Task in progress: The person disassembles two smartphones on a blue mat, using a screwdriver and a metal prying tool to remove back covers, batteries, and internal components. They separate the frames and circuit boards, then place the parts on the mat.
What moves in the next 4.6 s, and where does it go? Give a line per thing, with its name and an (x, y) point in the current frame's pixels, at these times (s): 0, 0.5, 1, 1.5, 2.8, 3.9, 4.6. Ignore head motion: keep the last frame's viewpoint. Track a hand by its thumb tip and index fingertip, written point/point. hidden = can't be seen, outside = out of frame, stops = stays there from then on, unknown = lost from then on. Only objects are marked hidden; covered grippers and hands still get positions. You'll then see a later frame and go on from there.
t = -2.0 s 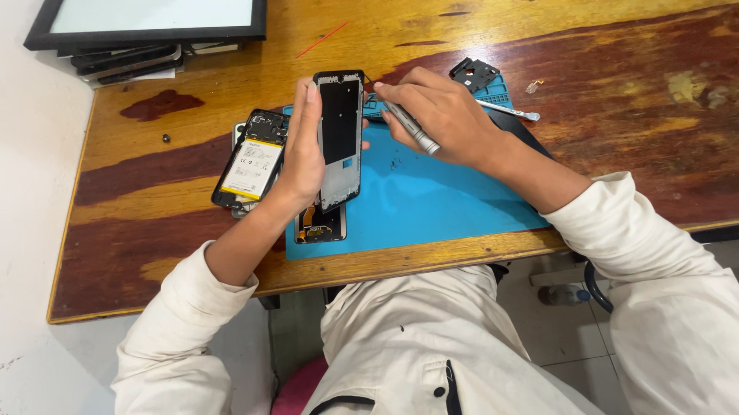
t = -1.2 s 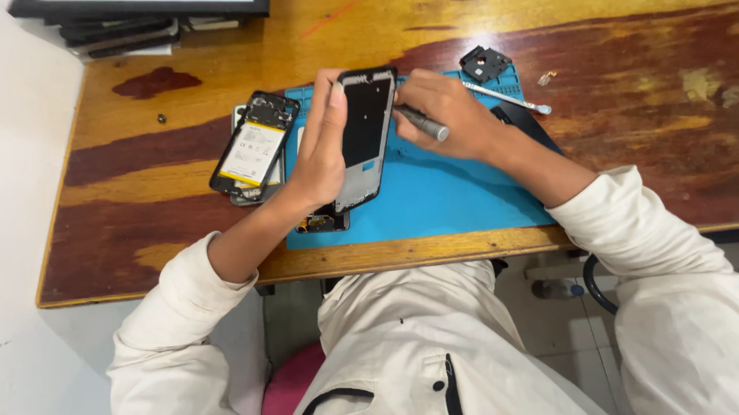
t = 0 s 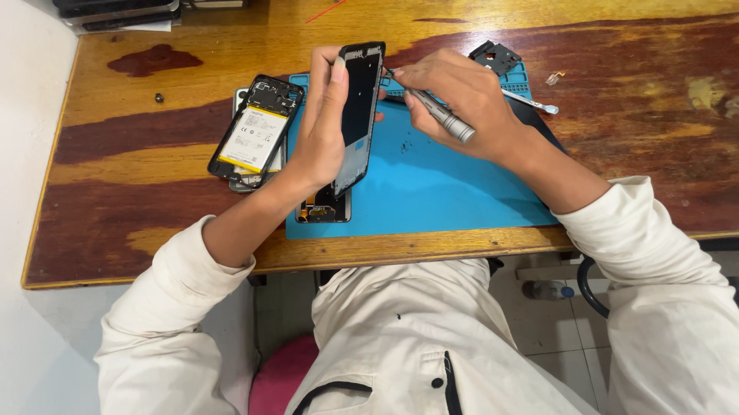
black and grey phone mid-frame: (358, 118) (358, 117) (357, 115) (354, 113) (350, 110) stops
silver precision screwdriver: (436, 110) (437, 110) (432, 113) (426, 142) (415, 177) (414, 169) (416, 154)
left hand: (338, 66)/(363, 64) (337, 66)/(362, 65) (337, 66)/(363, 64) (329, 60)/(355, 65) (322, 56)/(347, 59) (314, 52)/(347, 53) (315, 52)/(348, 53)
right hand: (410, 98)/(404, 80) (410, 99)/(404, 78) (407, 103)/(400, 86) (402, 134)/(397, 122) (396, 187)/(392, 176) (394, 175)/(390, 167) (393, 163)/(388, 153)

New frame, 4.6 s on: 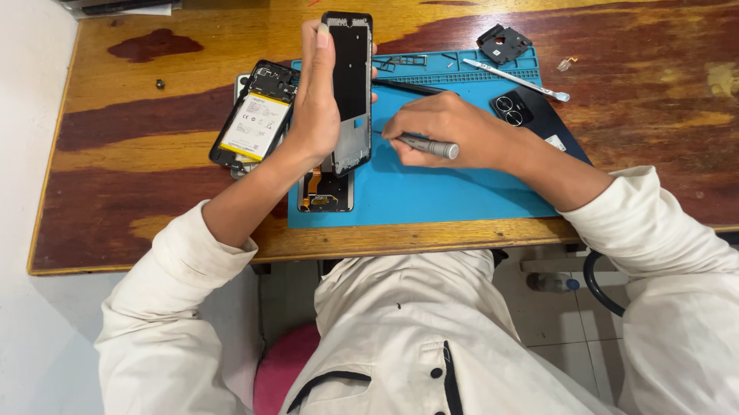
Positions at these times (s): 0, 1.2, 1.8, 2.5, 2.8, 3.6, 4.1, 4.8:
black and grey phone mid-frame: (351, 92) (351, 92) (352, 93) (354, 94) (355, 95) (369, 102) (354, 100) (375, 131)
silver precision screwdriver: (420, 143) (422, 123) (423, 116) (428, 104) (430, 104) (431, 94) (439, 130) (421, 137)
left hand: (318, 36)/(352, 38) (319, 39)/(353, 34) (319, 40)/(353, 38) (323, 42)/(357, 38) (326, 44)/(358, 41) (341, 59)/(371, 50) (303, 36)/(382, 36) (336, 69)/(384, 61)
right hand: (398, 152)/(392, 142) (396, 126)/(393, 116) (395, 116)/(394, 106) (398, 104)/(397, 92) (399, 99)/(400, 86) (403, 90)/(405, 76) (414, 90)/(417, 80) (391, 98)/(396, 90)

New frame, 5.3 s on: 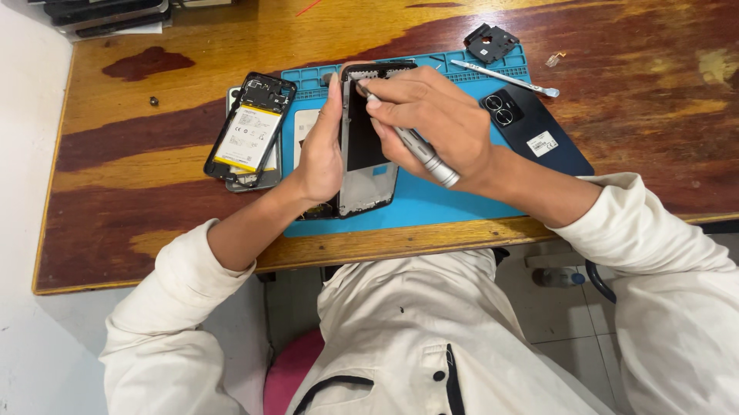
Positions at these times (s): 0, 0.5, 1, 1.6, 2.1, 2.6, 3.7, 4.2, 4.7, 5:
black and grey phone mid-frame: (368, 141) (364, 128) (364, 121) (365, 116) (362, 115) (367, 115) stops
silver precision screwdriver: (413, 142) (415, 146) (406, 155) (395, 175) (390, 186) (388, 192) (395, 185) (406, 182) (412, 178) (417, 176)
left hand: (327, 82)/(378, 76) (327, 77)/(372, 75) (322, 69)/(385, 68) (319, 65)/(386, 65) (320, 58)/(386, 60) (324, 59)/(390, 61) (323, 63)/(392, 68) stops
right hand: (376, 118)/(379, 105) (377, 138)/(372, 127) (367, 157)/(365, 151) (364, 183)/(358, 173) (361, 197)/(355, 186) (362, 205)/(355, 198) (373, 202)/(369, 198) (383, 199)/(378, 197) (393, 195)/(393, 195) (399, 195)/(401, 193)

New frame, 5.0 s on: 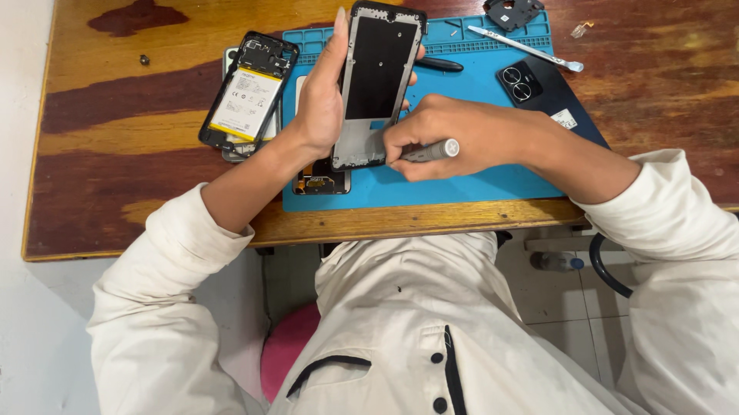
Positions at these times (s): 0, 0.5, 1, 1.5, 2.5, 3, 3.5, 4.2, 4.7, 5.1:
silver precision screwdriver: (424, 152) (430, 148) (424, 150) (421, 148) (413, 155) (435, 143) (445, 132) (459, 66) (452, 75) (446, 82)
left hand: (333, 25)/(406, 34) (335, 23)/(406, 33) (332, 22)/(404, 32) (328, 22)/(400, 27) (326, 22)/(398, 30) (333, 18)/(402, 24) (340, 8)/(384, 14) (334, 24)/(366, 36) (335, 31)/(358, 43) (344, 45)/(366, 30)
right hand: (403, 172)/(405, 170) (409, 167)/(410, 166) (407, 167)/(403, 167) (389, 171)/(384, 169) (381, 178)/(374, 174) (411, 166)/(402, 163) (422, 156)/(411, 153) (421, 55)/(422, 44) (412, 61)/(411, 45) (409, 73)/(402, 63)

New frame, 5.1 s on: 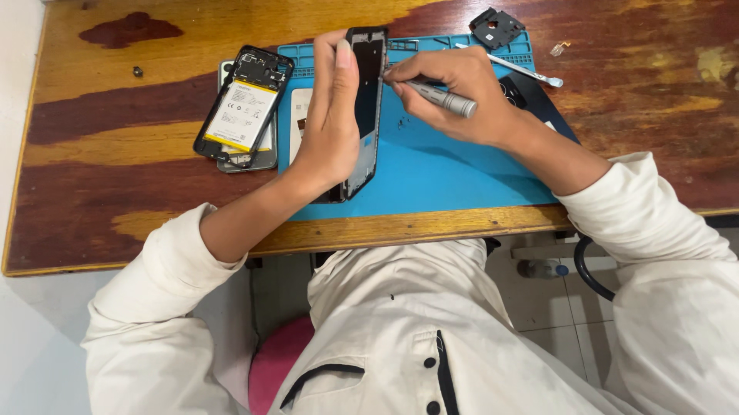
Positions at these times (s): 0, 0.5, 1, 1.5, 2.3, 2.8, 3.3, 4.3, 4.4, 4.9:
silver precision screwdriver: (435, 96) (449, 105) (449, 105) (447, 104) (439, 117) (436, 125) stops
left hand: (338, 60)/(359, 46) (340, 60)/(362, 50) (338, 59)/(362, 46) (337, 58)/(361, 44) (331, 60)/(356, 49) (327, 58)/(355, 53) (326, 54)/(352, 60) (322, 52)/(350, 47) (324, 52)/(350, 48) (324, 52)/(349, 54)
right hand: (400, 87)/(394, 78) (412, 96)/(400, 82) (412, 97)/(396, 79) (408, 95)/(391, 81) (403, 110)/(388, 101) (401, 123)/(386, 114) (402, 132)/(386, 128) (404, 147)/(388, 142) stops

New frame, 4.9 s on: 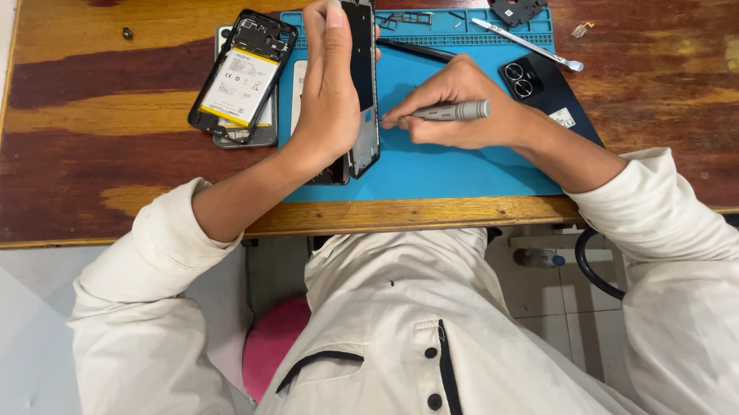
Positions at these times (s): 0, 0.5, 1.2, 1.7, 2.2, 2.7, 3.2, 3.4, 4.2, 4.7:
black and grey phone mid-frame: (364, 83) (365, 83) (367, 86) (367, 88) (323, 46) (294, 29) (294, 27) (305, 27) (370, 31) (371, 65)
silver precision screwdriver: (443, 112) (443, 116) (436, 130) (436, 132) (478, 1) (476, 31) stops
left hand: (329, 22)/(356, 26) (329, 22)/(358, 25) (335, 27)/(363, 32) (333, 27)/(361, 30) outside outside outside outside (352, 8)/outside (356, 10)/outside
right hand: (412, 125)/(390, 121) (413, 129)/(390, 129) (414, 145)/(389, 146) (411, 148)/(392, 142) (447, 17)/(489, 26) (464, 3)/(504, 18) (457, 6)/outside (421, 53)/(440, 35) (390, 75)/(387, 62) (395, 68)/(388, 59)

